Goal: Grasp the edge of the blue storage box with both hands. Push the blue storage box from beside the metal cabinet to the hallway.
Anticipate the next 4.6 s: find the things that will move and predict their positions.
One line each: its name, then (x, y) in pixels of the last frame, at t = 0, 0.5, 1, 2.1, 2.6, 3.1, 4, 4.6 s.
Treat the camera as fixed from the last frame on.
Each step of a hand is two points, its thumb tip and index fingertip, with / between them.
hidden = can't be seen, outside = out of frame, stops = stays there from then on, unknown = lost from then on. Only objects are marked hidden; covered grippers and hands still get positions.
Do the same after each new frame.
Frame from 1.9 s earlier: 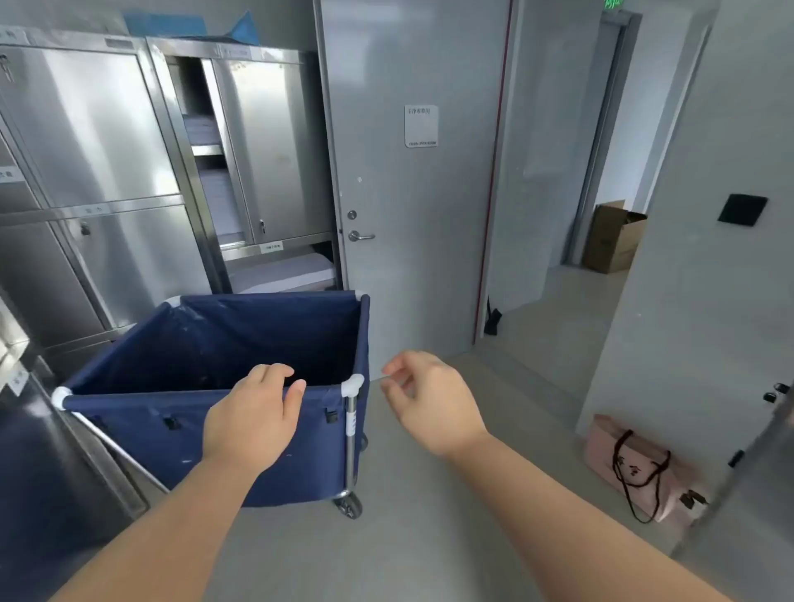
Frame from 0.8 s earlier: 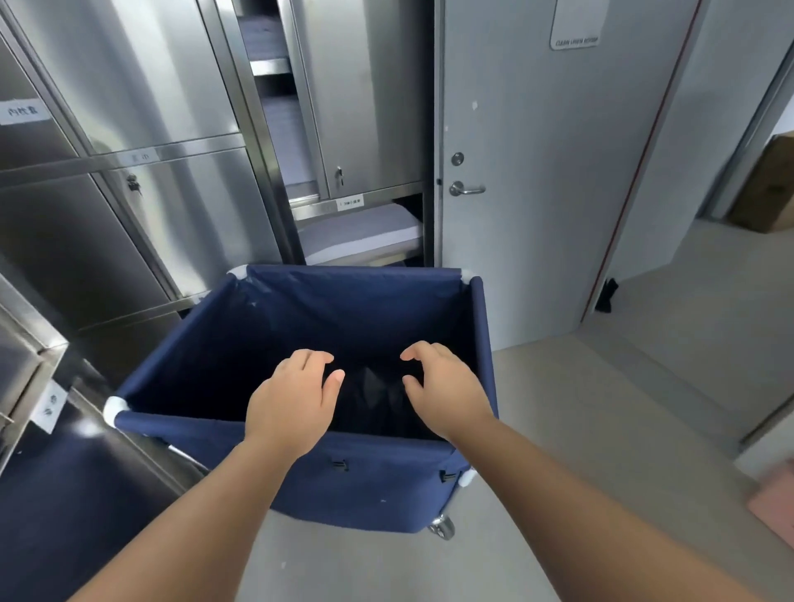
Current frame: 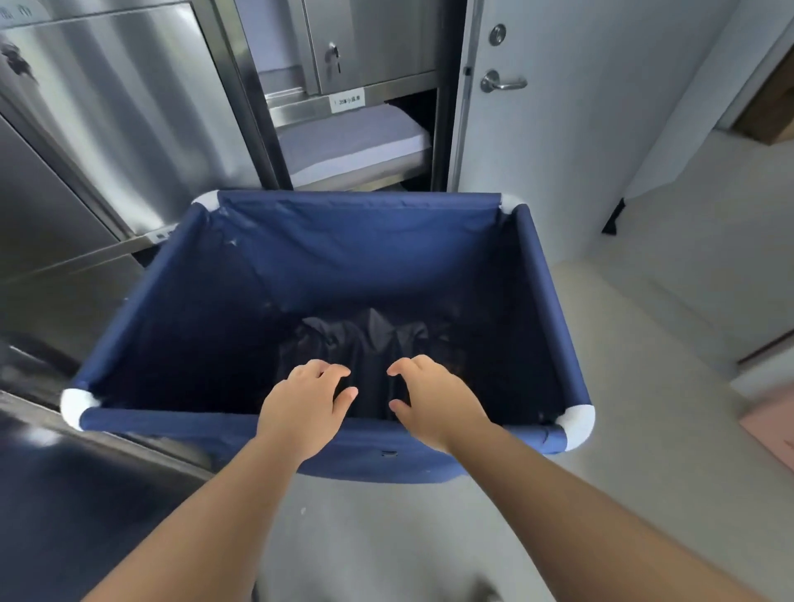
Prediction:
blue fabric storage cart: (347, 317) (351, 318) (365, 319) (462, 307) (480, 304) (492, 312) (512, 319) (525, 343)
left hand: (350, 385)/(344, 367) (335, 430)/(327, 408) (350, 427)/(341, 415) (331, 422)/(321, 403) (351, 421)/(339, 410) (396, 457)/(378, 445) (397, 514)/(385, 466) (392, 443)/(406, 438)
right hand: (392, 395)/(391, 366) (398, 447)/(385, 415) (435, 446)/(419, 413) (410, 436)/(396, 402) (437, 439)/(412, 396) (444, 454)/(431, 432) (438, 464)/(436, 474) (452, 479)/(459, 493)

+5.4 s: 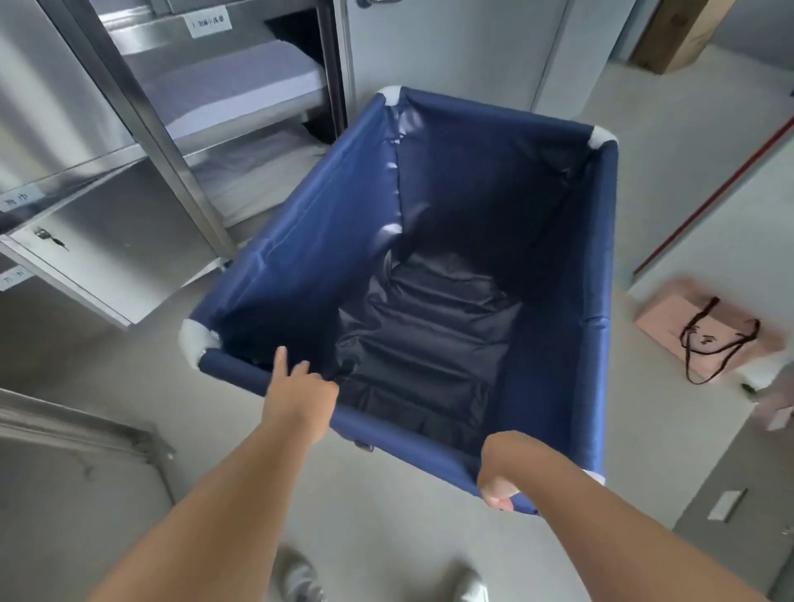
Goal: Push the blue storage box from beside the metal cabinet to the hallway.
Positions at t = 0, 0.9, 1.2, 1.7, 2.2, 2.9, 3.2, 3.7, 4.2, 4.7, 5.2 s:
blue fabric storage cart: (440, 285) (390, 326) (407, 343) (520, 374) (536, 366) (517, 333) (533, 290) (545, 246) (542, 200) (558, 165) (583, 124)
left hand: (315, 409)/(319, 396) (315, 546)/(329, 530) (307, 557)/(324, 542) (354, 545)/(372, 542) (363, 532)/(378, 538) (380, 494)/(397, 490) (432, 448)/(442, 388) (455, 388)/(447, 334) (471, 315)/(455, 294) (481, 258)/(450, 253) (510, 202)/(481, 204)
right hand: (514, 506)/(509, 498) (546, 486)/(534, 496) (552, 530)/(546, 540) outside outside (617, 562)/(590, 557) (607, 495)/(588, 495) (553, 421)/(578, 425) (546, 336)/(560, 318) (548, 278)/(564, 276) (568, 219)/(581, 226)

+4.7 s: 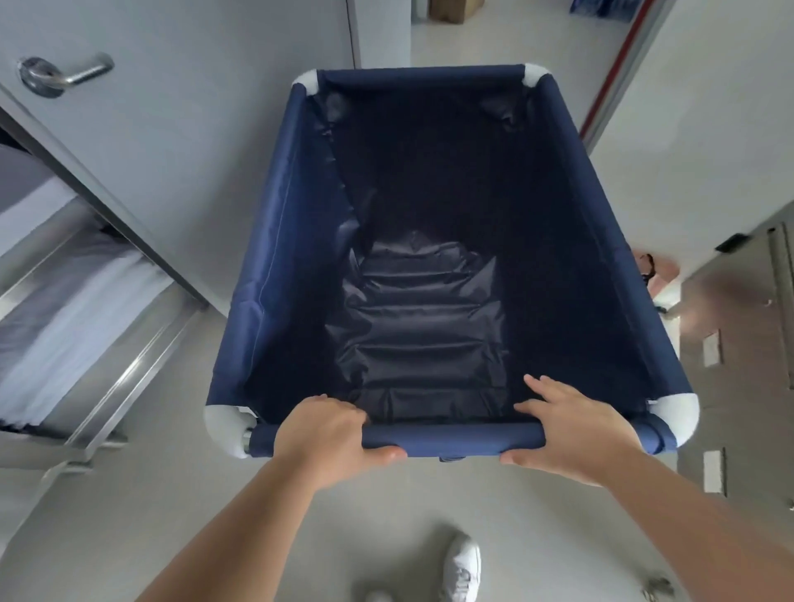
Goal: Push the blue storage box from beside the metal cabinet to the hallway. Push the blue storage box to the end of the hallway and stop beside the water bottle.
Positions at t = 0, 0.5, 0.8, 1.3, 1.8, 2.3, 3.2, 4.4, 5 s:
blue fabric storage cart: (437, 261) (438, 180) (441, 147) (449, 97) (472, 58) (487, 22) outside outside outside
left hand: (399, 449)/(352, 436) (398, 327)/(361, 327) (395, 278)/(360, 281) (397, 202)/(372, 209) (412, 144)/(387, 154) (433, 102)/(409, 110) (463, 37)/(444, 47) outside/(493, 6) outside
right hand: (500, 453)/(506, 398) (480, 328)/(491, 305) (471, 283)/(483, 281) (466, 215)/(484, 226) (471, 161)/(490, 176) (487, 111)/(506, 130) (504, 48)/(524, 68) (545, 2)/(563, 20) outside/(584, 1)

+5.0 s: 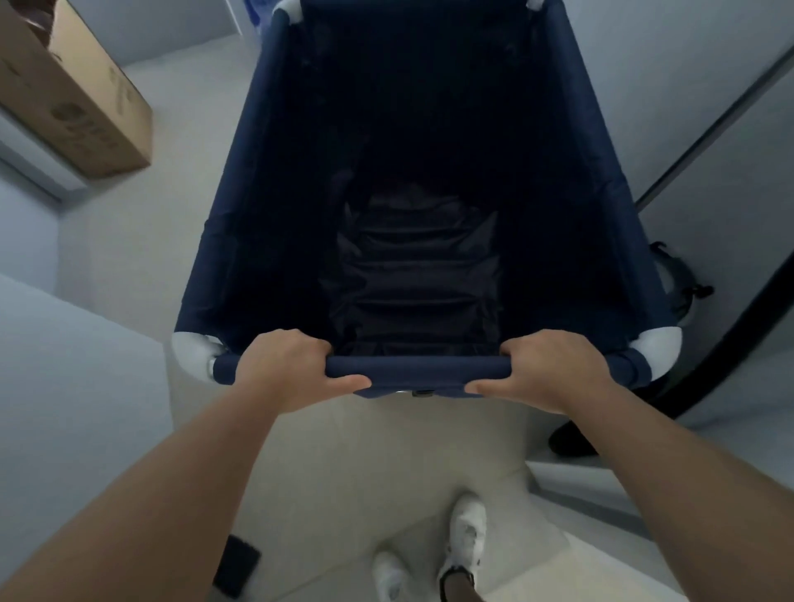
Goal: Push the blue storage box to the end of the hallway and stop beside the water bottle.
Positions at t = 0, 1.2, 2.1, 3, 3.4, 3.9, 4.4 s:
blue fabric storage cart: (422, 192) (442, 15) outside outside outside outside outside
left hand: (363, 375)/(319, 371) (385, 142)/(353, 149) (405, 82)/(374, 95) (411, 42)/(382, 60) (412, 26)/(383, 45) (415, 13)/(387, 29) outside/(397, 19)
right hand: (468, 384)/(509, 374) (453, 143)/(485, 161) (473, 69)/(498, 88) (472, 29)/(496, 43) (470, 12)/(492, 27) (474, 7)/(493, 13) outside

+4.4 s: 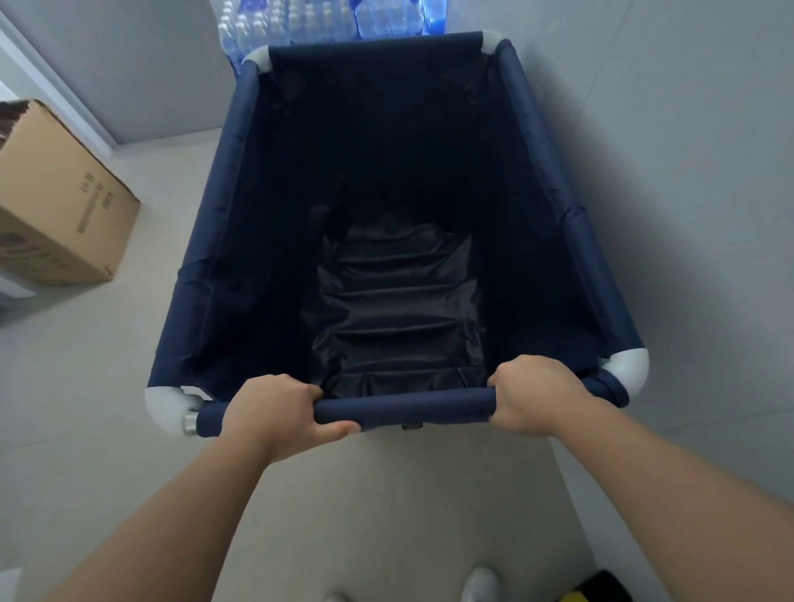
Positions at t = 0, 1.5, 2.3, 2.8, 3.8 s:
blue fabric storage cart: (391, 230) (443, 207) (442, 179) (450, 156) (422, 101)
left hand: (351, 420)/(307, 414) (447, 381)/(395, 385) (439, 345)/(402, 344) (454, 318)/(419, 316) (411, 205)/(401, 222)
right hand: (495, 407)/(500, 405) (510, 384)/(513, 353) (532, 324)/(524, 324) (533, 301)/(523, 299) (465, 200)/(474, 206)

